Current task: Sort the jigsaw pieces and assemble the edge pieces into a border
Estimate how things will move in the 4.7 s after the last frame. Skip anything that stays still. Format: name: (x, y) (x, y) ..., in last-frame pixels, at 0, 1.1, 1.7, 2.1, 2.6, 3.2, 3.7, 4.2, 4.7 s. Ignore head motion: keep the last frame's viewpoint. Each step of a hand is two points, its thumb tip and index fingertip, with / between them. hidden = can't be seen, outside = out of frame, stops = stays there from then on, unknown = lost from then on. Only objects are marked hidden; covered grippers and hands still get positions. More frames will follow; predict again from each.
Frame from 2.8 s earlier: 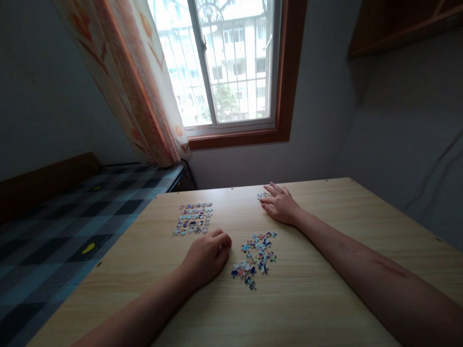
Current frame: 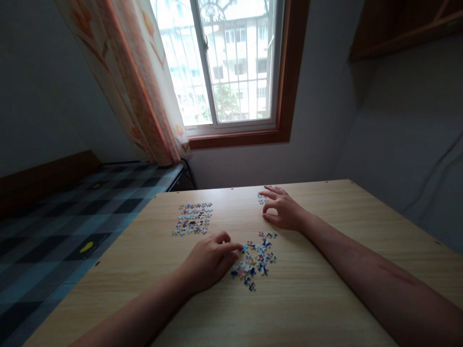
small multicolored jigsaw piece: (264, 216) (276, 201) (270, 202) (274, 201) hidden hidden hidden (272, 202) (272, 202)
bright blue jigsaw piece: (244, 248) (240, 250) (240, 250) (240, 250) (242, 243) (242, 242) (250, 224) (277, 210) (280, 203)
left hand: (236, 253)/(244, 249) (234, 252)/(239, 252) (233, 252)/(239, 251) (233, 252)/(240, 252) (233, 251)/(242, 246) (222, 252)/(229, 257) (224, 250)/(234, 253) (226, 250)/(236, 250) (227, 250)/(237, 250)
right hand: (265, 215)/(265, 216) (277, 200)/(275, 202) (271, 202)/(266, 202) (276, 199)/(274, 201) (270, 202)/(265, 204) (253, 231)/(245, 234) (253, 226)/(252, 229) (280, 210)/(278, 212) (284, 204)/(282, 204)

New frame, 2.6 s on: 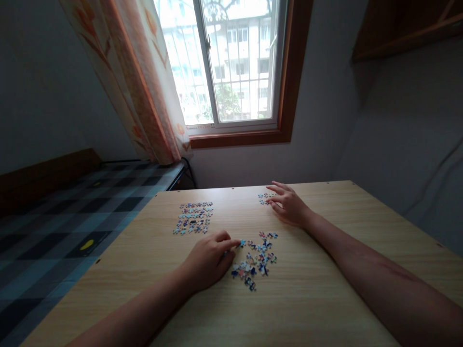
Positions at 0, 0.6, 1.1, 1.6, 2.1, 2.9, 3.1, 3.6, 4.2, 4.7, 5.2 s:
bright blue jigsaw piece: (242, 243) (242, 242) (250, 224) (277, 210) (281, 203) stops
dark multicolored jigsaw piece: hidden hidden hidden (274, 235) (274, 235) (274, 235) (274, 235) (274, 235) (275, 235) (282, 226) (294, 206)
light blue jigsaw piece: hidden hidden (230, 248) (231, 247) (232, 247) (233, 247) (235, 245) (236, 242) hidden hidden (248, 222)
left hand: (233, 251)/(243, 245) (222, 251)/(229, 256) (224, 250)/(234, 252) (226, 250)/(236, 250) (227, 250)/(237, 250) (227, 249)/(240, 247) (228, 249)/(241, 245) (228, 247)/(240, 239) (235, 245)/(241, 245) (235, 248)/(244, 245) (248, 225)/(252, 226)
right hand: (271, 202)/(266, 204) (253, 231)/(246, 234) (253, 226)/(253, 229) (280, 211)/(279, 212) (284, 204)/(282, 205) (282, 201)/(279, 203) (286, 196)/(282, 196) (288, 199)/(285, 201) (281, 238)/(271, 235) (284, 224)/(285, 227) (297, 202)/(292, 203)

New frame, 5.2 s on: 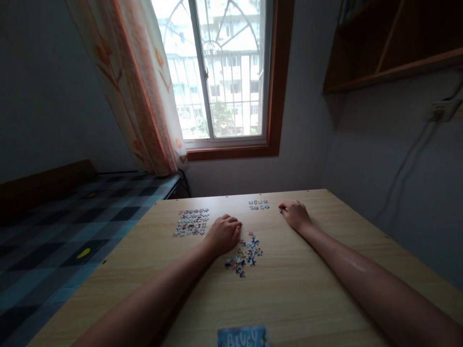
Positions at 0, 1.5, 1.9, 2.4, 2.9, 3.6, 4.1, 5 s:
dark multicolored jigsaw piece: (281, 211) (271, 201) stops
light blue jigsaw piece: (240, 225) (249, 220) (251, 220) (264, 219) (279, 210) (273, 206) stops
pinkish jigsaw piece: (252, 235) (252, 235) (252, 235) (252, 235) (252, 235) (252, 235) (250, 233) (251, 225)
left hand: (240, 227)/(244, 229) (246, 225)/(248, 225) (246, 224)/(249, 219) (244, 223)/(248, 222) (243, 224)/(247, 225) (243, 224)/(248, 224) (247, 230)/(251, 231) (244, 227)/(251, 227)
right hand: (283, 208)/(279, 209) (272, 200)/(270, 200) (256, 215)/(253, 216) (268, 219)/(263, 220) (281, 211)/(280, 212) (274, 206)/(273, 207) (275, 201)/(276, 200) (260, 218)/(254, 221)

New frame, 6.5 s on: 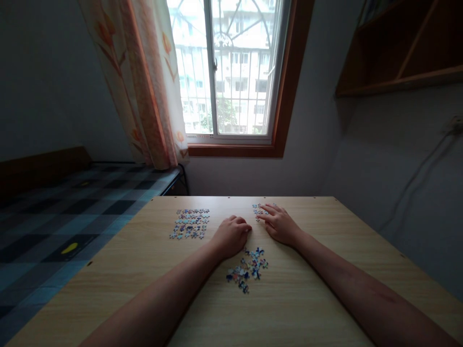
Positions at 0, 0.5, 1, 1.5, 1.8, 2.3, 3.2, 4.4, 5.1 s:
dark blue jigsaw piece: (259, 250) (260, 248) (266, 232) (266, 224) (264, 221) stops
right hand: (265, 223)/(257, 217) (261, 247)/(266, 242) (272, 231)/(262, 234) (270, 224)/(266, 224) (267, 221)/(264, 222) (266, 220)/(262, 219) (268, 220)/(264, 219) (268, 220)/(262, 220) (258, 251)/(269, 247)

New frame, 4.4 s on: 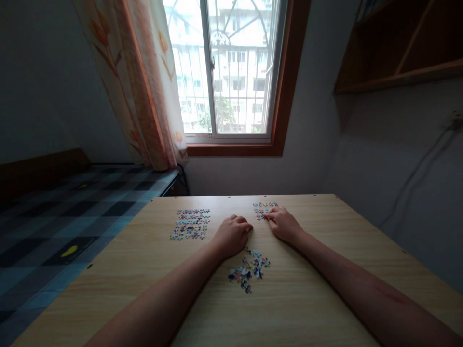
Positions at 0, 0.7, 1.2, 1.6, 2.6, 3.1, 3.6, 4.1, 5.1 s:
small multicolored jigsaw piece: hidden (258, 252) (257, 251) (273, 228) (271, 217) stops
reddish multicolored jigsaw piece: hidden (248, 250) (250, 242) (250, 234) (251, 237) (251, 236) (253, 234) (279, 220) (277, 218)
left hand: (247, 232)/(254, 231) (249, 240)/(255, 230) (249, 240)/(253, 234) (248, 231)/(252, 234) (251, 234)/(250, 235) (247, 227)/(249, 231) (239, 222)/(245, 224) (239, 224)/(245, 226) (240, 226)/(246, 226)
right hand: (269, 218)/(263, 219) (260, 250)/(270, 246) (259, 250)/(270, 246) (274, 227)/(280, 230) (272, 214)/(273, 215) (270, 215)/(266, 212) (258, 237)/(253, 241) (283, 222)/(278, 223) (268, 244)/(268, 244)

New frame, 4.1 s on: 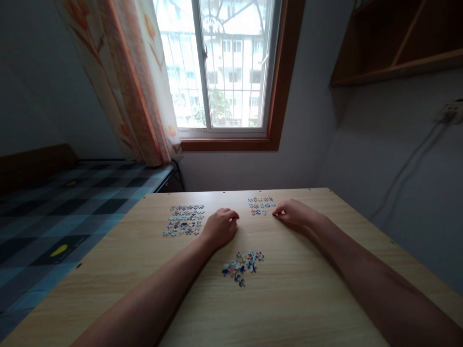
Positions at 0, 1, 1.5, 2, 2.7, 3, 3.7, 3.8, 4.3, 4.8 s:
small multicolored jigsaw piece: (260, 255) (260, 255) (277, 238) (279, 210) (275, 212) stops
left hand: (233, 220)/(239, 221) (234, 221)/(240, 221) (234, 222)/(239, 222) (235, 222)/(240, 223) (235, 222)/(239, 223) (235, 222)/(239, 223) (235, 223)/(239, 223) (235, 223)/(239, 223) (236, 223)/(239, 225) (239, 253)/(236, 238)
right hand: (277, 217)/(272, 218) (262, 238)/(261, 239) (279, 238)/(285, 233) (279, 208)/(282, 209) (273, 213)/(270, 213) (272, 212)/(269, 213) (279, 207)/(277, 208) (278, 208)/(276, 210) (273, 206)/(275, 210) (254, 254)/(269, 248)

